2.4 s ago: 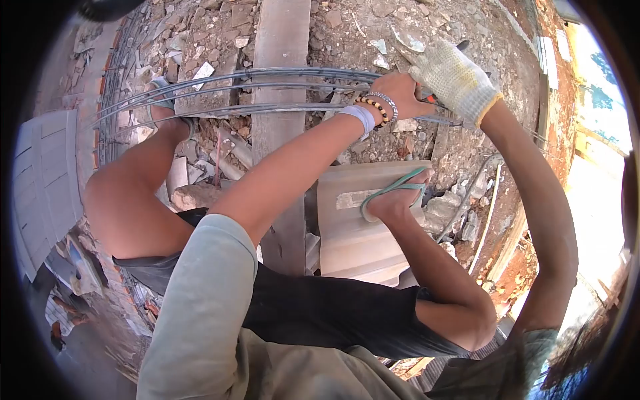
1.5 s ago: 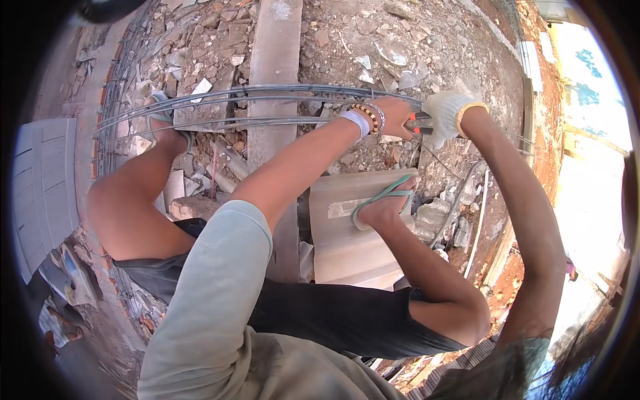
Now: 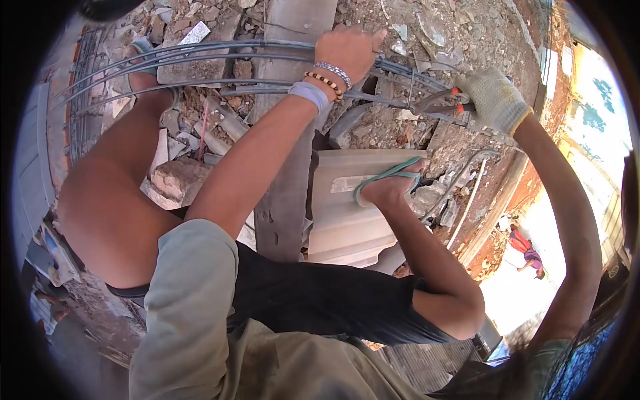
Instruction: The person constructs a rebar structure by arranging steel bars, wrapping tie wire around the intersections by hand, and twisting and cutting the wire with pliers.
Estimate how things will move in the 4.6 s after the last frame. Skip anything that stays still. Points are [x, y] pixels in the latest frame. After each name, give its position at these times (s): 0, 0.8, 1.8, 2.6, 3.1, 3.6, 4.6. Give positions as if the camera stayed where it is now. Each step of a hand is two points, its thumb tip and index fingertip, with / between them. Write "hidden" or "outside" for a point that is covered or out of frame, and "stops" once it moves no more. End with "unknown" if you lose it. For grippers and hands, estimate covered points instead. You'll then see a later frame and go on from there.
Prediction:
pliers with black and orange handles: [456, 100] [457, 109] [445, 82] [334, 202] [294, 199] stops
thin dark tie wire: [383, 12] [378, 8] [377, 7] [549, 120] [528, 128] [439, 154] [381, 172]
long steel rebar frame: [325, 68] [312, 62] [314, 68] [385, 118] [385, 118] [378, 112] [355, 76]
left hand: [385, 36]/[358, 48] [383, 43]/[358, 55] [386, 37]/[359, 53] [518, 104]/[501, 37] [402, 135]/[355, 106] [321, 100]/[309, 89] [283, 97]/[271, 74]
right hand: [474, 106]/[465, 89] [477, 120]/[473, 102] [455, 80]/[446, 65] [349, 231]/[353, 210] [308, 228]/[316, 203] [398, 146]/[379, 137] [438, 113]/[430, 110]

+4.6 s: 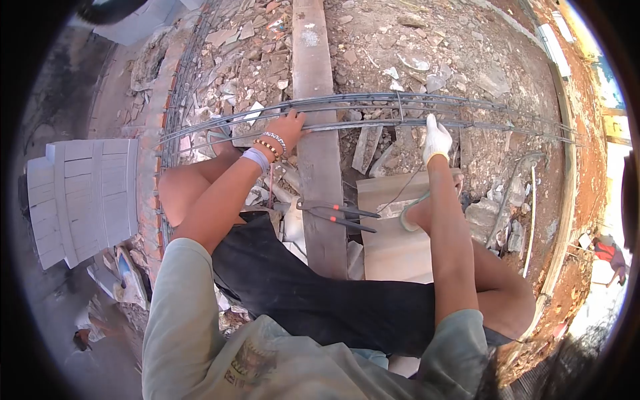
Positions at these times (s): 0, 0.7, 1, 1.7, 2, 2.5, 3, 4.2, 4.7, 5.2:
thin dark tie wire: [408, 184] [407, 176] [403, 182] [400, 183] [399, 187] [393, 185] [394, 182] [392, 180] [387, 181] [386, 177]
long steel rebar frame: [355, 110] [352, 111] [359, 111] [342, 112] [326, 112] [326, 114] [327, 114] [351, 112] [358, 110] [376, 105]
left hand: [310, 134]/[300, 121] [298, 136]/[278, 138] [291, 139]/[268, 142] [281, 140]/[265, 137] [280, 144]/[269, 135] [277, 142]/[269, 135] [281, 141]/[272, 132] [288, 140]/[278, 136] [299, 140]/[281, 131] [398, 116]/[376, 123]
right hand: [430, 115]/[430, 119] [427, 114]/[417, 119] [420, 114]/[409, 119] [413, 114]/[407, 120] [413, 113]/[406, 119] [413, 113]/[408, 122] [416, 111]/[412, 118] [414, 112]/[410, 121] stops

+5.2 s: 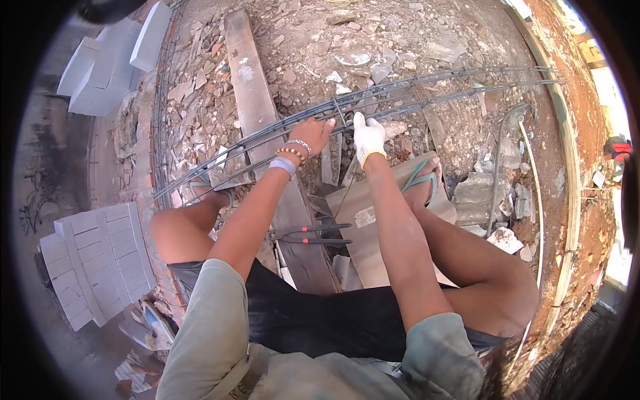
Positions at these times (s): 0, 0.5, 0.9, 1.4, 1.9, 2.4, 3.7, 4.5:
thin dark tie wire: [349, 185] [369, 191] hidden hidden hidden [359, 190] [383, 196] [364, 174]
right hand: [357, 114]/[358, 125] [391, 113]/[381, 121] [383, 150]/[376, 149] [362, 166]/[356, 156] [355, 149]/[352, 134] [349, 136]/[346, 121] [356, 140]/[351, 129] [349, 136]/[342, 124]

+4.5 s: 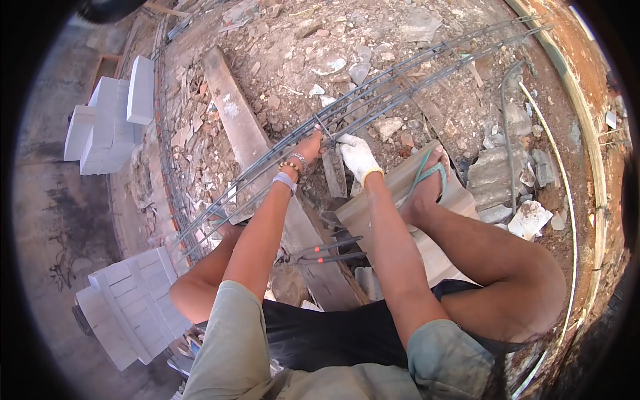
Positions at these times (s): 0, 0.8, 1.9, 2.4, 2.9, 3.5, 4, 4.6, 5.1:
thin dark tie wire: [365, 182] hidden [331, 54] [329, 66] [330, 62] [304, 79] [262, 155] [324, 149] [372, 206]
long steel rebar frame: [308, 131] [308, 135] [299, 145] [301, 142] [305, 137] stops
left hand: [319, 125]/[317, 155] [332, 133]/[320, 153] [331, 150]/[322, 150] [336, 143]/[322, 149] [335, 139]/[320, 149] [333, 139]/[321, 147] [323, 140]/[321, 142] [324, 153]/[317, 143] [312, 143]/[321, 142]
right hand: [341, 147]/[332, 137] [349, 148]/[353, 146] [306, 134]/[308, 124] [261, 134]/[257, 127] [337, 137]/[330, 151] [338, 138]/[338, 142] [342, 137]/[335, 144] [331, 138]/[327, 143] [337, 138]/[328, 143]

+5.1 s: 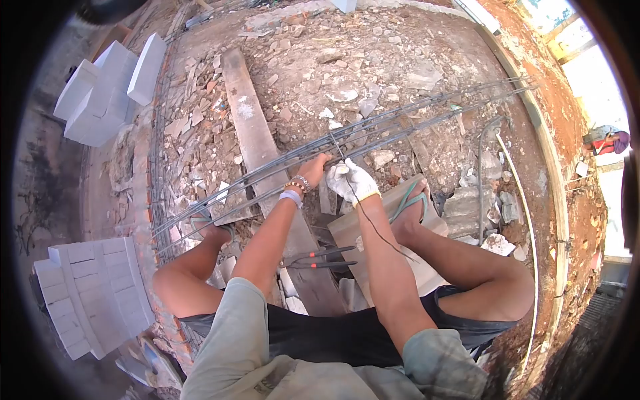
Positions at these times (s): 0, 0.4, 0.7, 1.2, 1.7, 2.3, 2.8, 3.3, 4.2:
pliers with black and orange handles: [314, 260] [314, 260] [314, 260] [314, 260] [313, 260] [350, 206] [346, 203] [342, 198] [343, 199]
thin dark tie wire: [368, 220] [331, 186] [301, 212] [333, 167] hidden hidden hidden hidden [338, 171]
left hand: [325, 157]/[330, 159] [326, 158]/[330, 155] [339, 159]/[336, 154] [342, 169]/[333, 159] [334, 157]/[332, 161] stops
right hand: [347, 157]/[340, 159] [347, 155]/[337, 155] [339, 160]/[333, 163] [346, 173]/[338, 182] [337, 264]/[326, 251] [360, 238]/[351, 217] [354, 233]/[348, 210] [348, 227]/[344, 204] [343, 228]/[342, 210]

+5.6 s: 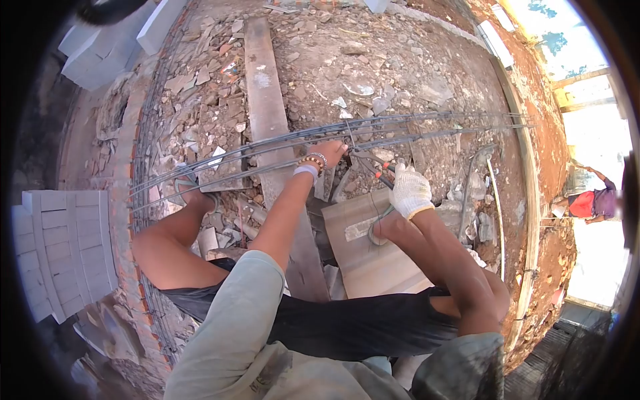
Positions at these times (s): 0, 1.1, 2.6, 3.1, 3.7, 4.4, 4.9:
pliers with black and orange handles: [381, 171] [379, 169] [375, 175] [382, 171] [397, 154] [390, 166] [381, 180]
thin dark tie wire: [354, 152] [374, 181] hidden hidden hidden hidden [405, 218]
left hand: [347, 147]/[340, 153] [349, 145]/[339, 151] [377, 158]/[376, 172] [379, 157]/[379, 168] [384, 137]/[393, 140] [378, 143]/[379, 155] [373, 154]/[369, 167]
right hand: [394, 188]/[402, 175] [392, 186]/[399, 170] [375, 198]/[390, 179] [392, 195]/[400, 187] [408, 163]/[407, 152] [402, 180]/[407, 159] [381, 193]/[382, 198]

